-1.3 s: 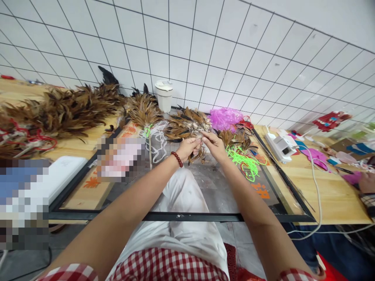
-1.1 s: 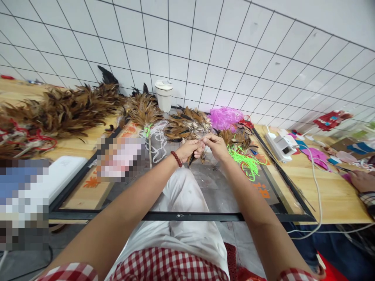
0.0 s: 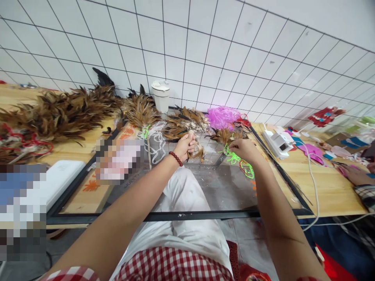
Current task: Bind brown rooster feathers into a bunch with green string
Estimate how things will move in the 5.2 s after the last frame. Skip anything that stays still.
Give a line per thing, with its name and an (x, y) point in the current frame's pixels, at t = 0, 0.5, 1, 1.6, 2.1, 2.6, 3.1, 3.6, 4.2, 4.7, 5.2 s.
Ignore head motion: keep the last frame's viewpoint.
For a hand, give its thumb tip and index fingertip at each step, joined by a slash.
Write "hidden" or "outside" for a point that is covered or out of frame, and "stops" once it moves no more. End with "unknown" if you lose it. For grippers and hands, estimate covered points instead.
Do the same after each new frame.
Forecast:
brown feather bunch: (192, 144) (192, 145) (193, 145) (192, 145) (192, 145) (193, 145) (192, 145) (193, 145) (193, 146) (194, 145) (198, 150)
green binding string: hidden hidden hidden (232, 162) (243, 145) (246, 151) (228, 161) (252, 153) (279, 140) (209, 135) (199, 144)
left hand: (195, 131)/(194, 139) (197, 133)/(194, 139) (197, 133)/(195, 140) (197, 134)/(195, 140) (198, 134)/(195, 140) (197, 134)/(195, 140) (198, 134)/(195, 140) (197, 134)/(195, 140) (198, 134)/(195, 141) (197, 134)/(195, 140) (206, 146)/(201, 149)
right hand: (232, 150)/(228, 151) (239, 163)/(237, 164) (242, 157)/(237, 156) (230, 162)/(225, 161) (249, 141)/(249, 141) (247, 147)/(249, 148) (230, 163)/(229, 165) (259, 138)/(261, 138) (271, 137)/(272, 137) (212, 127)/(215, 130) (198, 142)/(200, 144)

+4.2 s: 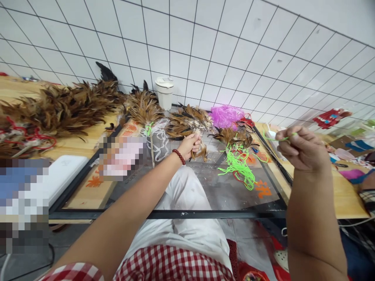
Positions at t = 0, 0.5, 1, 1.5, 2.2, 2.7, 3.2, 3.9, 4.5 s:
brown feather bunch: (196, 144) (197, 144) (201, 148) (203, 151) (201, 145) (204, 147) (198, 142) (199, 143) (200, 145)
green binding string: (285, 140) (213, 134) (202, 142) (207, 145) (201, 137) (203, 138) (197, 134) (201, 138) (202, 138)
left hand: (201, 132)/(198, 139) (201, 132)/(198, 138) (209, 145)/(204, 148) (213, 151)/(208, 156) (201, 134)/(200, 141) (211, 142)/(207, 151) (198, 130)/(197, 133) (202, 140)/(200, 146) (201, 142)/(200, 148)
right hand: (278, 137)/(278, 137) (217, 126)/(219, 129) (202, 141)/(204, 142) (202, 137)/(204, 139) (202, 137)/(205, 139) (204, 135)/(204, 136) (196, 137)/(197, 136) (204, 137)/(203, 137) (207, 135)/(200, 132)

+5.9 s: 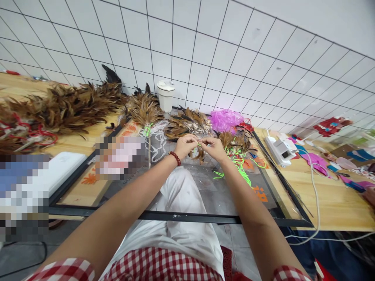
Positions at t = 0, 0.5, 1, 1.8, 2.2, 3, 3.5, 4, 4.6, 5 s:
brown feather bunch: (197, 149) (198, 147) (199, 149) (199, 149) (200, 149) (201, 148) (198, 147) (194, 143) (201, 143) (200, 134)
left hand: (198, 144)/(197, 145) (196, 138)/(198, 138) (200, 142)/(202, 142) (200, 141)/(200, 141) (201, 144)/(201, 142) (202, 142)/(200, 140) (194, 137)/(195, 139) (186, 134)/(187, 136) (199, 137)/(198, 142) (205, 142)/(201, 147)
right hand: (200, 144)/(199, 145) (199, 139)/(199, 139) (201, 142)/(202, 143) (201, 142)/(200, 143) (201, 141)/(204, 143) (206, 138)/(210, 139) (203, 141)/(207, 140) (203, 143)/(210, 140) (204, 139)/(206, 141) (203, 138)/(204, 138)

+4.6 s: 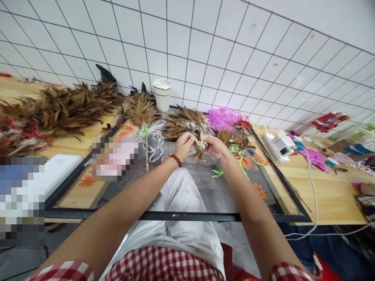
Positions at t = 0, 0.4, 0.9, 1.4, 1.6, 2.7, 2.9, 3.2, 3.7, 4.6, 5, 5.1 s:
brown feather bunch: (199, 142) (197, 133) (195, 130) (197, 131) (198, 131) (240, 140) stops
small brown feather bunch: (199, 155) (199, 155) (199, 155) (199, 155) (199, 155) (199, 155) (199, 155) (199, 155) (199, 155) (198, 148) (201, 141) (201, 142)
left hand: (197, 136)/(196, 141) (203, 141)/(199, 146) (196, 138)/(192, 143) (199, 141)/(196, 143) (200, 142)/(197, 145) (198, 142)/(199, 141) (198, 142)/(199, 141) (198, 142)/(199, 141) (198, 142)/(199, 141) (189, 137)/(190, 134) (196, 139)/(198, 139) (197, 140)/(199, 140)
right hand: (202, 137)/(204, 139) (201, 137)/(202, 136) (197, 142)/(197, 140) (201, 138)/(202, 143) (202, 138)/(203, 142) (243, 143)/(245, 141) (255, 155)/(254, 151) (251, 161)/(253, 164) (239, 153)/(241, 154) (200, 146)/(198, 147) (203, 140)/(206, 141) (203, 140)/(206, 142)

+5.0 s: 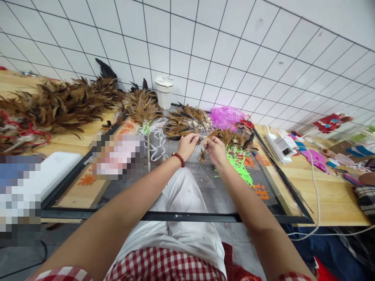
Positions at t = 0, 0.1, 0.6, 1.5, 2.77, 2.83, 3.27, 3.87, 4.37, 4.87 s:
small brown feather bunch: (204, 140) (204, 141) (204, 141) (203, 142) (200, 141) (200, 142) (202, 141) (202, 141) (193, 137) (196, 137)
left hand: (198, 138)/(201, 138) (200, 140)/(202, 139) (194, 138)/(198, 139) (198, 140)/(201, 139) (199, 137)/(197, 138) (200, 137)/(199, 140) (203, 140)/(201, 141) (206, 145)/(204, 147) (196, 133)/(195, 138) (197, 137)/(197, 139)

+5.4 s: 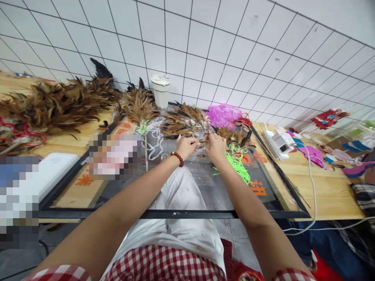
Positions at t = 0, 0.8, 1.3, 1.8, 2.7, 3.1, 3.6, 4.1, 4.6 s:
small brown feather bunch: (199, 141) (200, 138) (201, 138) (197, 135) (197, 134) (199, 139) (196, 134) (195, 132) (196, 136)
right hand: (208, 141)/(206, 140) (199, 142)/(203, 132) (202, 137)/(203, 141) (206, 138)/(204, 137) (206, 135)/(206, 137) (205, 135)/(205, 136) (206, 145)/(202, 142) (204, 137)/(205, 138) (203, 137)/(206, 136)

